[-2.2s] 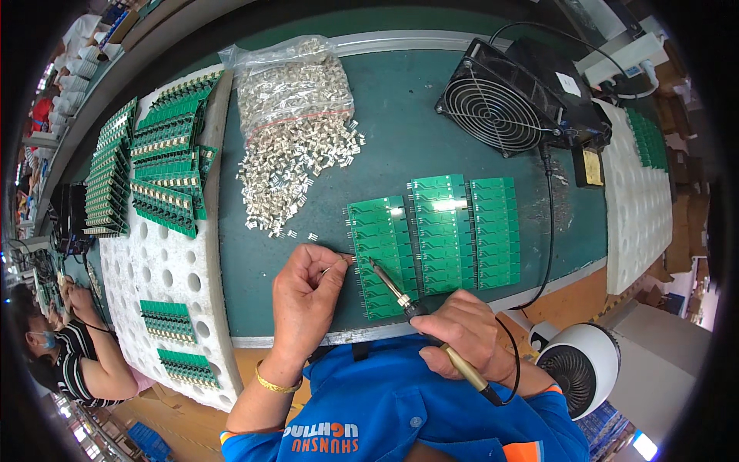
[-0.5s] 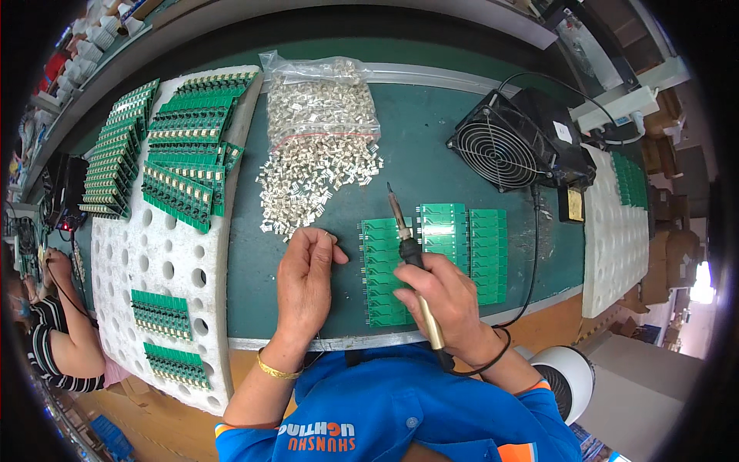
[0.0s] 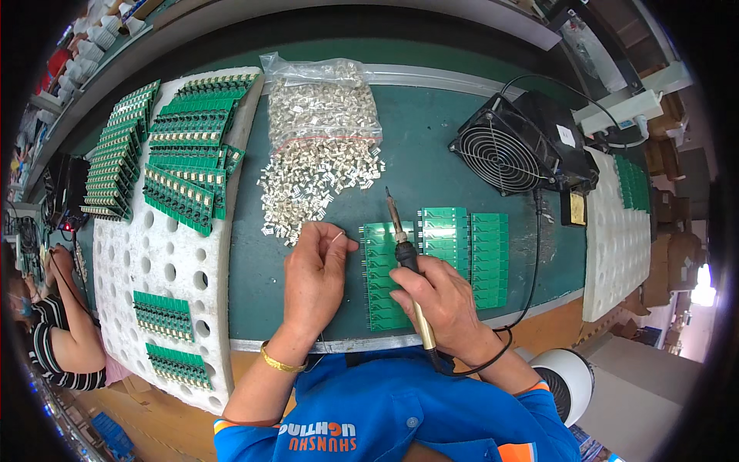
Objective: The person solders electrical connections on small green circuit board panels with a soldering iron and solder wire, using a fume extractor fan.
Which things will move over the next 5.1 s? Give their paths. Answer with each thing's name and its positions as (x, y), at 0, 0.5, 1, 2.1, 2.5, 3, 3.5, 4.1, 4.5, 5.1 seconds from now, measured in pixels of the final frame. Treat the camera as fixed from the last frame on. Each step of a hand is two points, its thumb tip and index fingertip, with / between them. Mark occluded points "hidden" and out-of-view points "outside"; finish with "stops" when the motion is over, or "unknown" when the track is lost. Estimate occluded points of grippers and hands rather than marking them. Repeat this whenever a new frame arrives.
soldering iron: (412, 277) (413, 277) (441, 290) (443, 293) (442, 291) (443, 291) (441, 292) (454, 288) (457, 295) (452, 311)
solder wire: (333, 240) (338, 234) (341, 236) (341, 236) (341, 236) (340, 235) (340, 237) (339, 235) (339, 233) (364, 270)
left hand: (339, 235)/(338, 236) (352, 243)/(344, 223) (360, 244)/(351, 222) (361, 243)/(351, 222) (361, 244)/(351, 222) (361, 245)/(351, 222) (360, 246)/(351, 224) (359, 244)/(350, 223) (358, 243)/(350, 224) (347, 257)/(340, 254)
right hand: (395, 296)/(395, 272) (396, 298)/(397, 271) (421, 315)/(427, 283) (431, 301)/(426, 280) (434, 299)/(427, 280) (432, 300)/(427, 278) (430, 301)/(426, 279) (446, 303)/(446, 280) (447, 309)/(448, 287) (440, 328)/(442, 306)

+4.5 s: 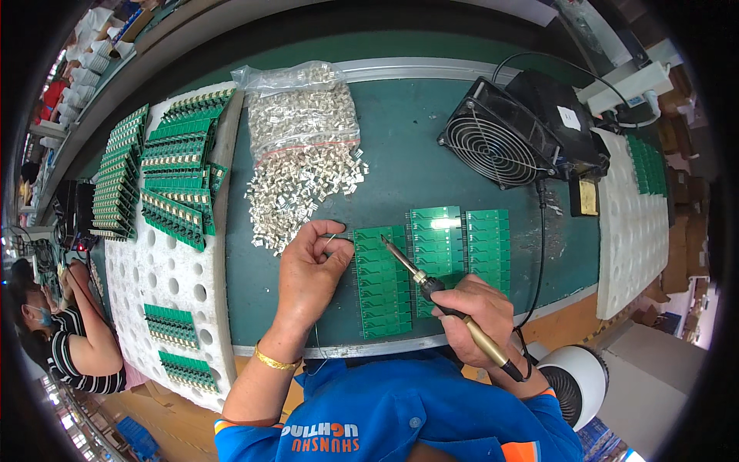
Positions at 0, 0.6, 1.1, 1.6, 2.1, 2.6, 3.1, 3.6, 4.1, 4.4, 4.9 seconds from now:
soldering iron: (447, 303) (442, 319) (411, 303) (426, 294) (426, 317) (414, 317) (408, 317) stops
solder wire: (330, 239) (354, 277) (379, 316) (342, 288) (326, 264) (325, 265) (327, 263) stops
left hand: (350, 248)/(341, 229) (336, 264)/(330, 261) (384, 318)/(382, 314) (346, 298)/(338, 300) (323, 268)/(318, 270) (325, 268)/(321, 269) (328, 265)/(326, 266) unknown
right hand: (437, 318)/(437, 295) (429, 337)/(430, 314) (388, 318)/(395, 306) (409, 309)/(413, 293) (410, 333)/(416, 304) (398, 326)/(400, 303) (392, 329)/(397, 306) (390, 332)/(396, 305) (388, 337)/(398, 304) (385, 338)/(395, 305) (390, 332)/(396, 307)

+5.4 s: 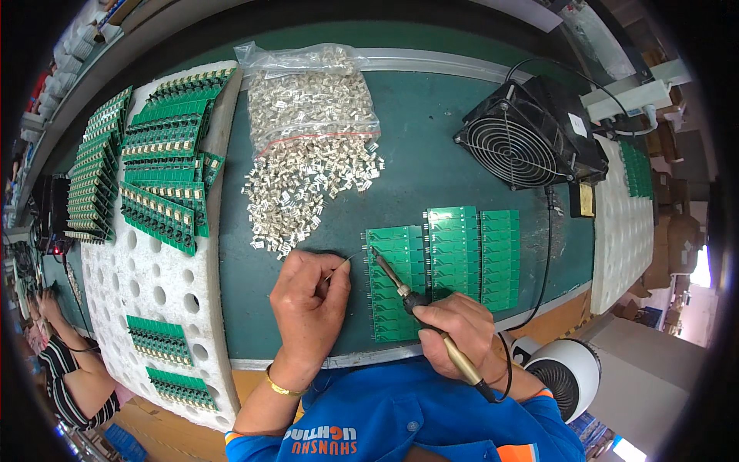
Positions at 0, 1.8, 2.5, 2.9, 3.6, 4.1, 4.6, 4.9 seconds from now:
left hand: (344, 266)/(340, 268) (344, 265)/(341, 267) (344, 267)/(341, 269) (346, 268)/(342, 270) (334, 267)/(327, 270) stops

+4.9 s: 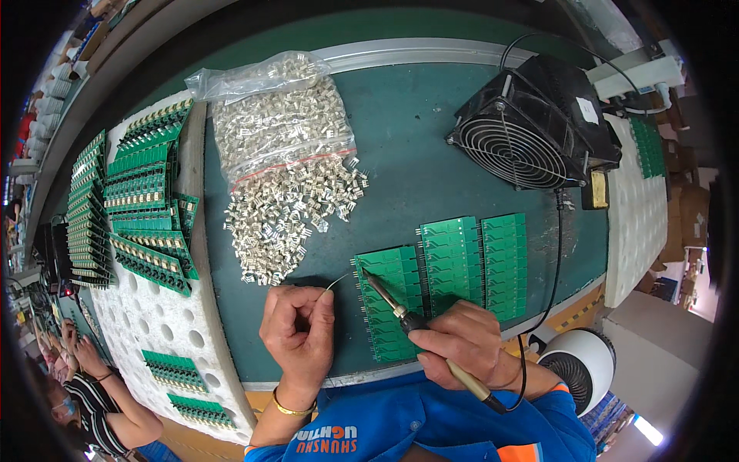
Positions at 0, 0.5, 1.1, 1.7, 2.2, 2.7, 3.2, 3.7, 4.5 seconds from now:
soldering iron: (428, 340) (437, 339) (441, 337) (431, 338) (429, 345) (413, 342) (399, 359) (413, 361) (443, 364)
solder wire: (327, 289) (327, 289) (325, 290) (317, 301) (322, 325) (329, 324) (344, 329) (350, 339) (367, 346)
green circuit board panel: (391, 303) (391, 303) (391, 303) (391, 303) (391, 303) (392, 301) (376, 304) (363, 318) (381, 313)
left hand: (326, 293)/(320, 297) (327, 293)/(320, 299) (325, 293)/(318, 300) (312, 306)/(312, 311) (316, 331)/(321, 337) (336, 322)/(350, 306) (354, 329)/(361, 338) (354, 342)/(361, 355) (373, 350)/(375, 357)
right hand: (418, 350)/(413, 334) (426, 349)/(421, 335) (430, 349)/(427, 331) (410, 367)/(414, 352) (420, 360)/(415, 360) (411, 352)/(402, 355) (395, 373)/(392, 379) (403, 368)/(399, 380) (423, 377)/(423, 387)

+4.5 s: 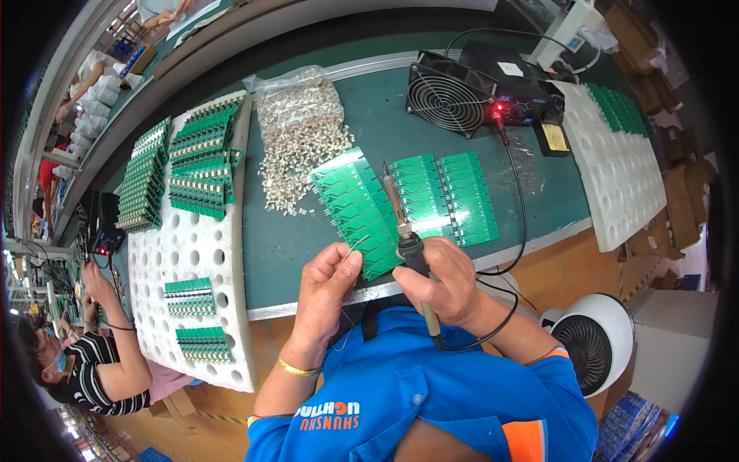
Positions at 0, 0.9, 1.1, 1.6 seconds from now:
soldering iron: (413, 256) (453, 261) (454, 261) (419, 270)
solder wire: (352, 248) (373, 255) (374, 255) (347, 261)
green circuit board panel: (360, 211) (389, 213) (388, 212) (360, 227)
left hand: (357, 251)/(360, 262) (381, 260)/(376, 269) (382, 261)/(379, 271) (348, 263)/(353, 268)
right hand: (402, 281)/(395, 269) (429, 280)/(435, 282) (433, 279)/(437, 282) (405, 285)/(404, 281)

